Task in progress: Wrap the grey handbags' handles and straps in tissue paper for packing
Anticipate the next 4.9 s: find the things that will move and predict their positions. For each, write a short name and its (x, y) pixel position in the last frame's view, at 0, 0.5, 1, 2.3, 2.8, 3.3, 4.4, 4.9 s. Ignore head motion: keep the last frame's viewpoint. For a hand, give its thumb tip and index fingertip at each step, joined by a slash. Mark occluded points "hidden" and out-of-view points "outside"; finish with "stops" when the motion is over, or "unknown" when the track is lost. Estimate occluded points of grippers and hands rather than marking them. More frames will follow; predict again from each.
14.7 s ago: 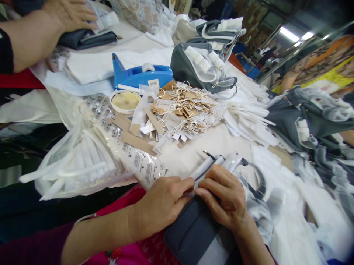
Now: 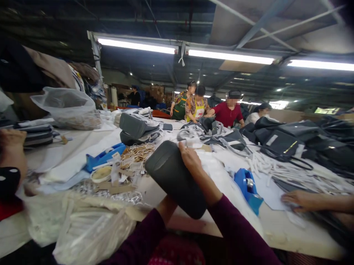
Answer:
dark grey handbag with tissue-wrapped straps: (177, 177) (183, 199) (183, 198) (182, 193) (180, 194) (164, 191) (181, 190) (200, 185)
right hand: (181, 145)/(181, 154) (171, 176)/(174, 184) (172, 182)/(174, 189) (170, 180)/(169, 184) (172, 180)/(172, 187) (163, 181)/(169, 187) (228, 195)/(227, 188) (225, 200)/(225, 193)

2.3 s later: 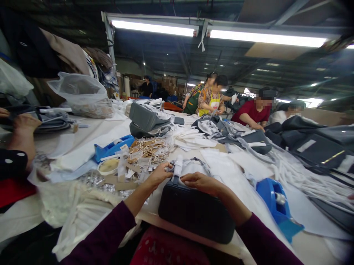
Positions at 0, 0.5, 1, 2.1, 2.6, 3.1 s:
dark grey handbag with tissue-wrapped straps: (196, 204) (194, 204) (175, 199) (194, 196) (220, 196) (221, 196)
left hand: (175, 176)/(173, 170) (177, 173)/(173, 167) (158, 188)/(168, 195) (180, 192)/(173, 181) unknown
right hand: (183, 188)/(182, 191) (185, 186)/(185, 195) (174, 185)/(181, 193) (256, 215)/(253, 204) (250, 219)/(248, 208) (245, 213)/(239, 209)

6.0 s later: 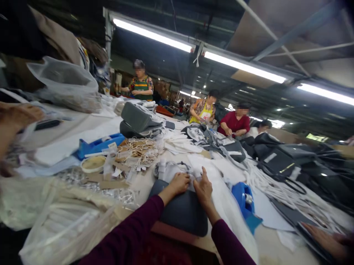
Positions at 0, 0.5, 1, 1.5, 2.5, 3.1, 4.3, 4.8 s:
left hand: (189, 186)/(191, 186) (188, 185)/(191, 185) (187, 183)/(190, 185) (191, 183)/(190, 178) (195, 183)/(198, 184) (196, 188)/(200, 187) (195, 185)/(200, 179) (194, 183)/(196, 185)
right hand: (197, 180)/(204, 168) (197, 179)/(204, 167) (199, 181)/(197, 172) (202, 180)/(201, 172) (202, 179)/(204, 177) (205, 177)/(204, 178) (204, 175)/(200, 178) (203, 172)/(198, 178)

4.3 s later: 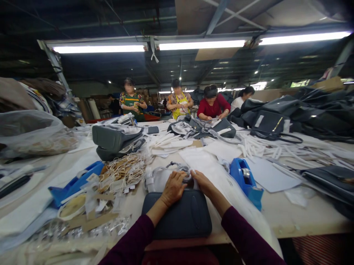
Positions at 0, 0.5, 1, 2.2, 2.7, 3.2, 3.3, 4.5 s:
left hand: (185, 184)/(187, 176) (184, 183)/(188, 183) (182, 189)/(189, 192) (155, 179)/(152, 177) (156, 173)/(154, 172) (155, 172)/(156, 173) (158, 172)/(157, 172) (159, 182)/(157, 174)
right hand: (190, 171)/(188, 174) (188, 168)/(187, 174) (189, 170)/(190, 175) (163, 181)/(159, 180) (165, 172)/(164, 176) (163, 171)/(161, 171) (165, 170)/(163, 171) (165, 177)/(163, 175)

